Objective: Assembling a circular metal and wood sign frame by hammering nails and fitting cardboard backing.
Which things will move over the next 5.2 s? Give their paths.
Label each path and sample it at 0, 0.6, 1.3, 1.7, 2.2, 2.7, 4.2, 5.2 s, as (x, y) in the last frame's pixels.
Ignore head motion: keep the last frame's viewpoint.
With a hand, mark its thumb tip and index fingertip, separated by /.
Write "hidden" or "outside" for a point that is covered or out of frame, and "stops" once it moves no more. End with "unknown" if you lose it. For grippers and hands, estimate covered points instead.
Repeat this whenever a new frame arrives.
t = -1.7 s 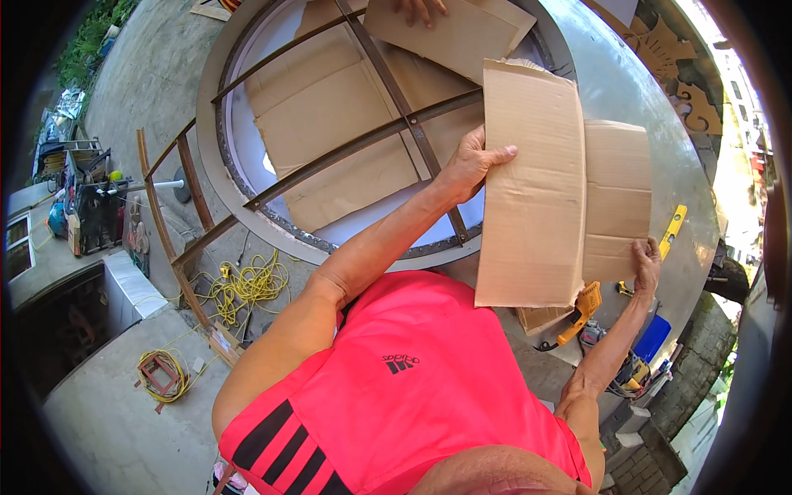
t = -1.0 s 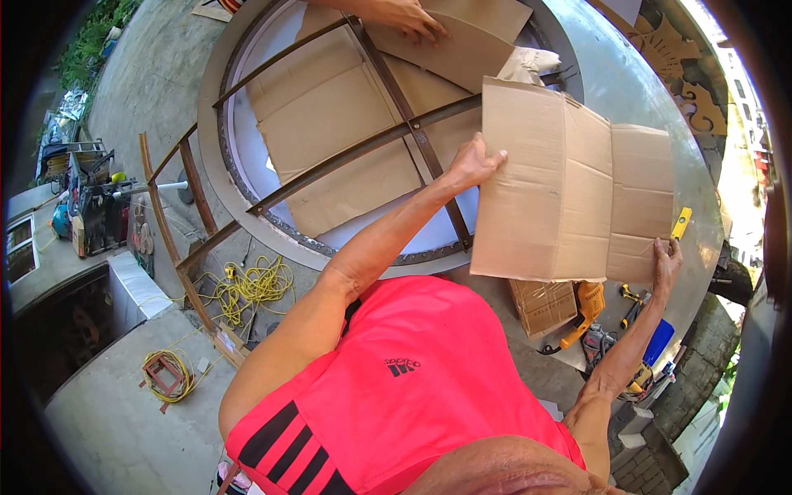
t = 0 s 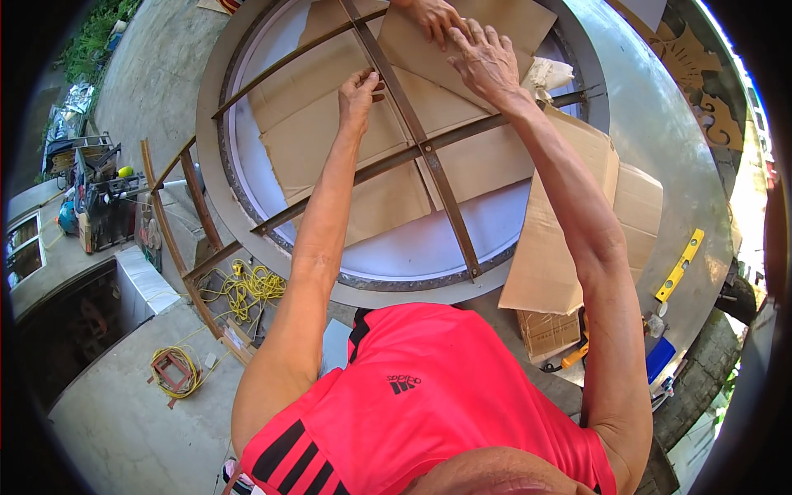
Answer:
wide cardboard sheet with torn flap: (468, 56) (462, 73) (444, 72) (436, 80) (417, 99) (408, 81) (412, 98) (402, 107)
left hand: (374, 75)/(375, 71) (374, 93)/(359, 73) (357, 94)/(346, 90) (348, 109)/(343, 93) (323, 148)/(321, 130) (331, 95)/(322, 70) (365, 117)/(358, 86) (372, 130)/(375, 93)
right hand: (455, 61)/(457, 30) (454, 40)/(459, 36) (417, 51)/(414, 44) (403, 54)/(396, 45) (397, 64)/(395, 41) (437, 82)/(438, 65) (427, 104)/(403, 80) (423, 112)/(416, 99)

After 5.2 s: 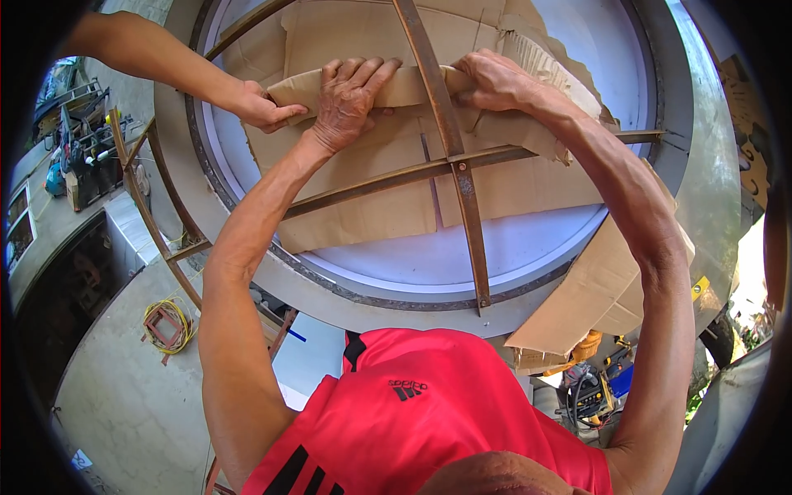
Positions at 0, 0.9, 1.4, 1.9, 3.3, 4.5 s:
wide cardboard sheet with torn flap: (433, 89) (433, 103) (430, 35) (435, 35) (429, 17) (436, 24)
left hand: (386, 109)/(397, 63) (376, 146)/(401, 108) (310, 120)/(295, 82) (325, 90)/(328, 95) (322, 39)/(282, 33) (314, 48)/(288, 25)
right hand: (461, 97)/(452, 75) (472, 100)/(468, 92) outside (534, 11)/(533, 13) (548, 16)/(548, 20) (632, 158)/(640, 142)

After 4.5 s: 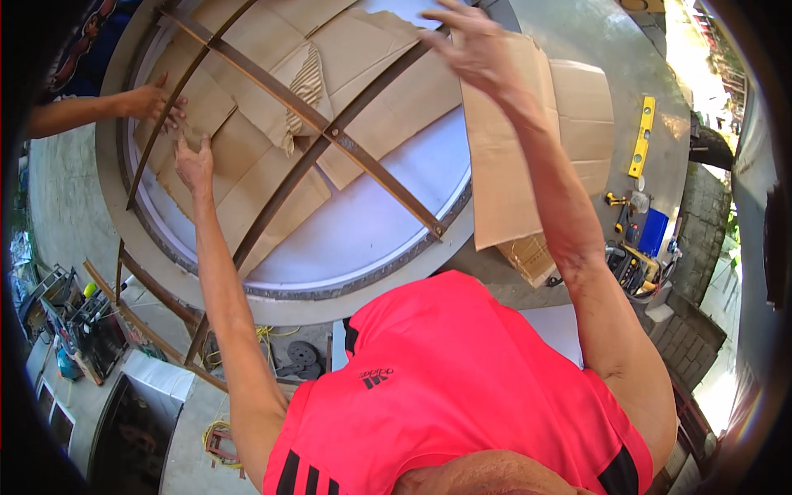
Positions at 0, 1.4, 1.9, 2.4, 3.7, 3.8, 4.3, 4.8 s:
wide cardboard sheet with torn flap: (278, 62) (267, 74) (267, 63) (291, 66) (293, 47) (293, 44) (293, 44) (288, 49)
left hand: (207, 130)/(181, 125) (194, 189)/(183, 212) (183, 200)/(183, 214) (181, 204)/(183, 217) (203, 95)/(183, 102) (204, 95)/(182, 104) (221, 87)/(184, 102) (229, 83)/(192, 89)
right hand: (436, 30)/(440, 18) (353, 3)/outside outside outside (395, 51)/(406, 48) (393, 45)/(406, 40) (361, 40)/(368, 11) (368, 37)/(370, 4)

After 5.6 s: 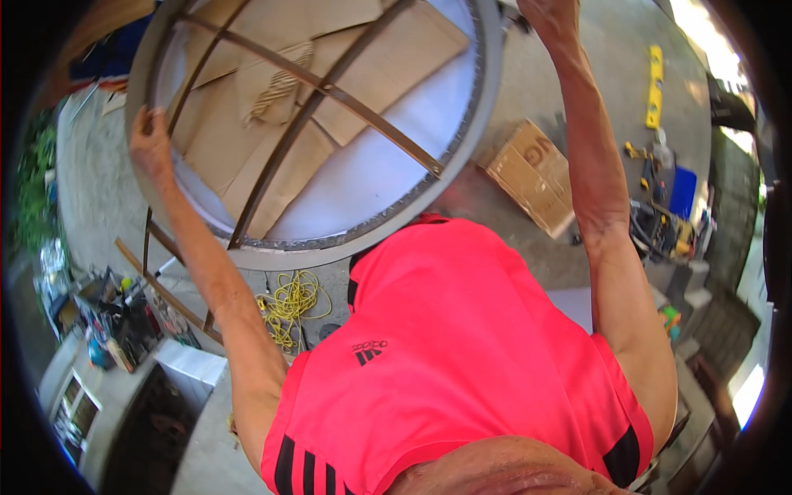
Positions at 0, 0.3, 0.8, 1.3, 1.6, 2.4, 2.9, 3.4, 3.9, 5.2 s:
wide cardboard sheet with torn flap: (278, 43) (278, 43) (278, 43) (278, 43) (278, 43) (278, 43) (278, 43) (258, 79) (253, 97) (253, 97)
small taped cardboard box: (535, 176) (535, 176) (535, 178) (538, 175) (553, 184) (538, 175) stops
cardboard piece with torn corrugated edge: hidden hidden hidden hidden hidden (297, 4) (297, 4) (296, 58) (318, 105) (333, 129)
left hand: (158, 108)/(147, 108) (187, 78)/(175, 70) (518, 200)/(520, 152) (512, 180)/(505, 138) (526, 179)/(527, 146) (191, 129)/(186, 127) (282, 106)/(263, 83) (267, 104)/(253, 90) (299, 105)/(293, 92) (316, 186)/(281, 193)
right hand: outside (601, 66)/(602, 47) (559, 225)/(560, 225) (570, 213)/(562, 225) (588, 179)/(581, 181) (428, 73)/(422, 73) (422, 33)/(422, 36) (388, 49)/(389, 44) (391, 41)/(390, 44) (422, 105)/(446, 91)

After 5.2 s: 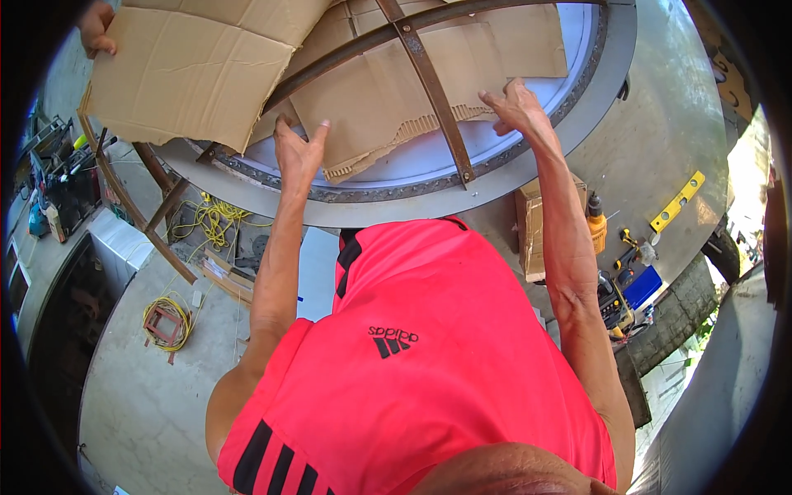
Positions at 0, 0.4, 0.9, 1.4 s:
cardboard piece with torn corrugated edge: (402, 97) (394, 110) (450, 78) (509, 66)
left hand: (326, 122)/(281, 112) (330, 141)/(331, 132) (345, 147)/(346, 153) (358, 153)/(345, 144)
right hand: (483, 96)/(512, 94) (500, 91)/(503, 91) (505, 91)/(505, 83) (563, 35)/(560, 30)

